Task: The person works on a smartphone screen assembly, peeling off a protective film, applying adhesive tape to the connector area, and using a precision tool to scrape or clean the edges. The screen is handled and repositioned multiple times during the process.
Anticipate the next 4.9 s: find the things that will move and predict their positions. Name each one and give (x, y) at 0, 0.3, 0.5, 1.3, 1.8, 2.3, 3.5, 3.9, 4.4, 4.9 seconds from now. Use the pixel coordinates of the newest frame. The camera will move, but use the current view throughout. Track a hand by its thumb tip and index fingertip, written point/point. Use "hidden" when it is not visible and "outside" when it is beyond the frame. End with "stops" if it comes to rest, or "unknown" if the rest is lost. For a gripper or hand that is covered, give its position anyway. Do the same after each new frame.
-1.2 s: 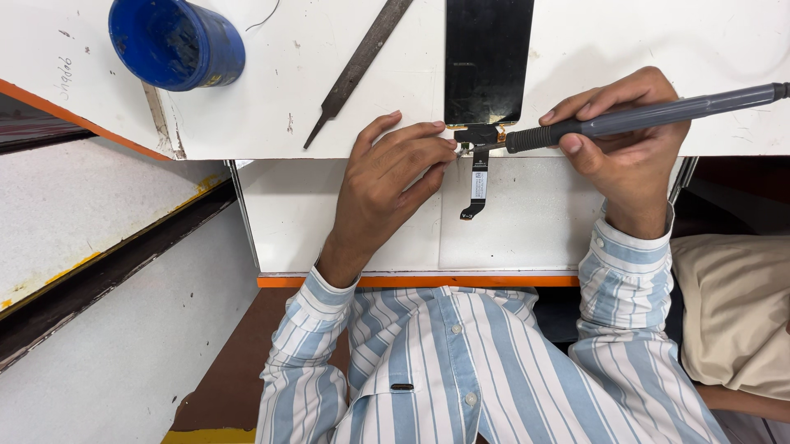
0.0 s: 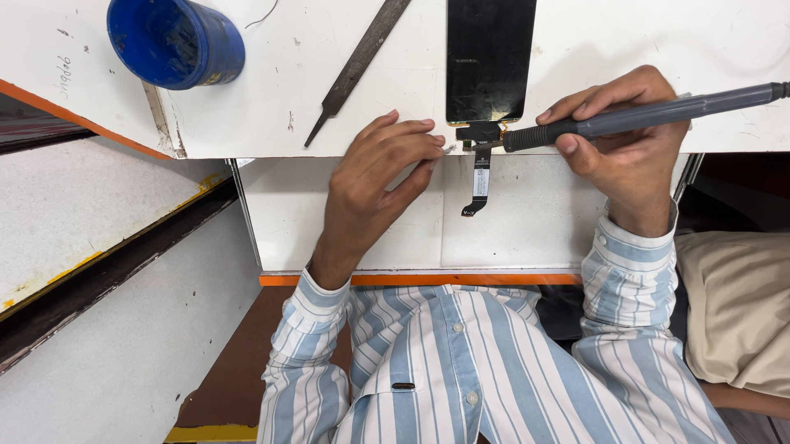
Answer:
gray soldering iron: (642, 117) (644, 118) (642, 118) (638, 114) (639, 116) (624, 120) (652, 122) (653, 120) (650, 122) (646, 121)
short piece of solder wire: (449, 148) (355, 135) (366, 146) (460, 149) (460, 148) hidden hidden hidden hidden hidden
left hand: (435, 164)/(438, 152) (350, 153)/(337, 145) (357, 159)/(346, 149) (444, 164)/(446, 152) (443, 164)/(446, 152) (214, 111)/(197, 102) (263, 84)/(247, 61) (453, 152)/(461, 127) stops
right hand: (557, 129)/(595, 106) (559, 129)/(597, 106) (559, 129)/(597, 106) (564, 124)/(605, 99) (561, 128)/(598, 104) (567, 124)/(607, 102) (585, 127)/(621, 109) (567, 133)/(604, 115) (561, 135)/(599, 117) (565, 133)/(602, 111)

